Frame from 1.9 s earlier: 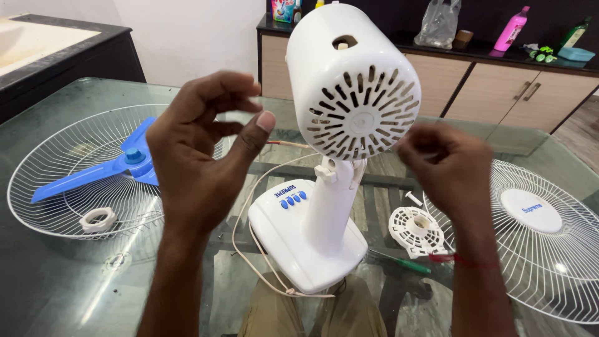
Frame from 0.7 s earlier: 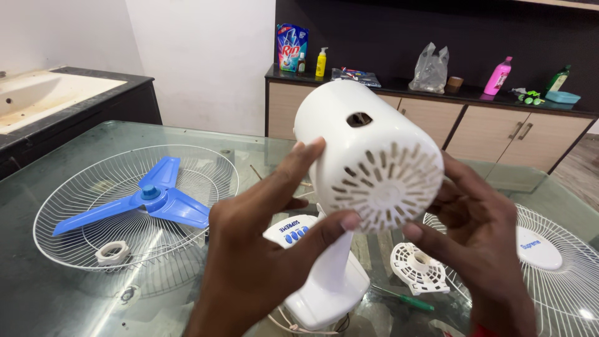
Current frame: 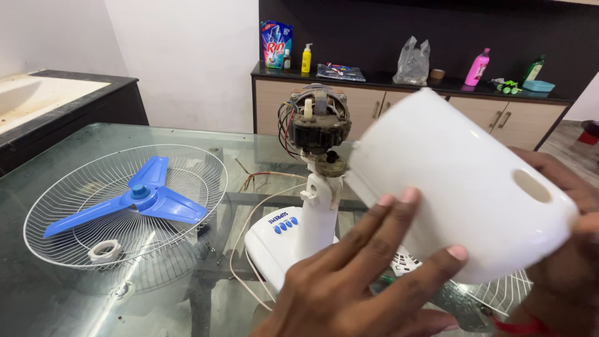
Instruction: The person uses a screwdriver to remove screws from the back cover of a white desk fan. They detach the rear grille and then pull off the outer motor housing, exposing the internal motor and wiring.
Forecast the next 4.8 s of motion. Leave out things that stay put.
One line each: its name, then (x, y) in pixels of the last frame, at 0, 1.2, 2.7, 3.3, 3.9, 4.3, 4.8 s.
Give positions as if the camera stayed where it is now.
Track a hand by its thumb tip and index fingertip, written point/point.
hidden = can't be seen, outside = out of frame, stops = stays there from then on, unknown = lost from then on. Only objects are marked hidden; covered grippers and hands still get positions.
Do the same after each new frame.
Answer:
white plastic motor housing: (461, 187) (455, 142) (372, 184) (374, 183) (366, 195) (366, 191) (380, 188)
left hand: (457, 329)/(457, 249) (335, 236)/(325, 224) (321, 226)/(298, 183) (320, 259)/(299, 190) (341, 258)/(299, 189) stops
right hand: (577, 220)/(500, 155) (494, 154)/(476, 147) (360, 192)/(391, 176) (358, 195)/(389, 174) (348, 215)/(376, 184) (357, 212)/(375, 183) (372, 204)/(393, 184)

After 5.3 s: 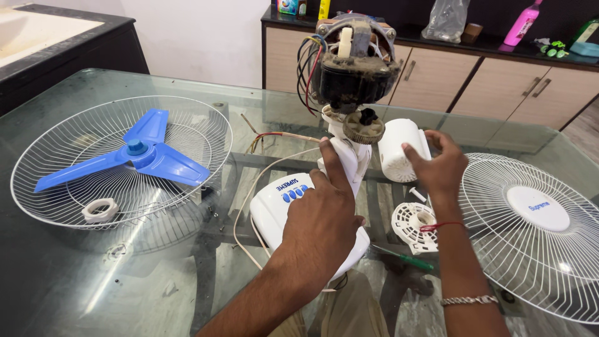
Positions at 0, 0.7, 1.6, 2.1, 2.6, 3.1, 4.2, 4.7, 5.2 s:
white desk fan stand with motor: (348, 168) (333, 181) (336, 182) (337, 184) (336, 185) (338, 184) (333, 178) (330, 165) (338, 165)
left hand: (363, 222)/(319, 144) (304, 196)/(296, 121) (215, 245)/(218, 237) (205, 236)/(211, 232) (229, 264)/(226, 257) (206, 241)/(210, 238) (321, 218)/(309, 171) (339, 202)/(333, 170) (337, 207)/(337, 164)
right hand: (403, 145)/(426, 133) (341, 190)/(345, 157) (347, 195)/(353, 170) (348, 197)/(354, 171) (347, 197)/(352, 172) (348, 197)/(352, 170) (387, 168)/(388, 148) (362, 178)/(368, 148) (346, 167)/(357, 151)

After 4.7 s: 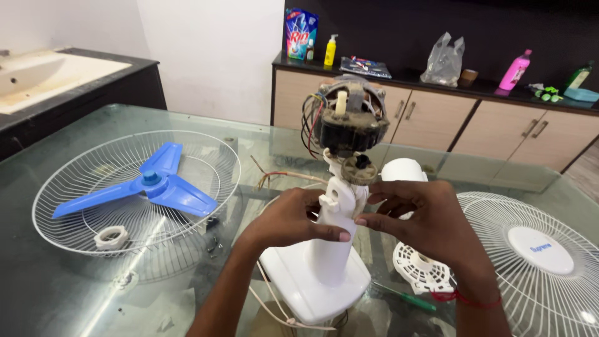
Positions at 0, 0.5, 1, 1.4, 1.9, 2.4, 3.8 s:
white desk fan stand with motor: (337, 208) (344, 208) (345, 194) stops
green-handled screwdriver: (408, 298) (408, 298) (408, 298) (408, 298) (408, 298) (408, 298) (390, 257)
left hand: (345, 242)/(340, 211) (343, 247)/(344, 206) (352, 226)/(342, 185) (353, 223)/(340, 186) (354, 221)/(340, 183) (355, 226)/(336, 188) (353, 237)/(335, 195)
right hand: (365, 221)/(371, 193) (351, 210)/(361, 196) (360, 191)/(367, 171) (361, 189)/(369, 166) (392, 179)/(392, 175) (404, 205)/(415, 194) (376, 232)/(377, 242)

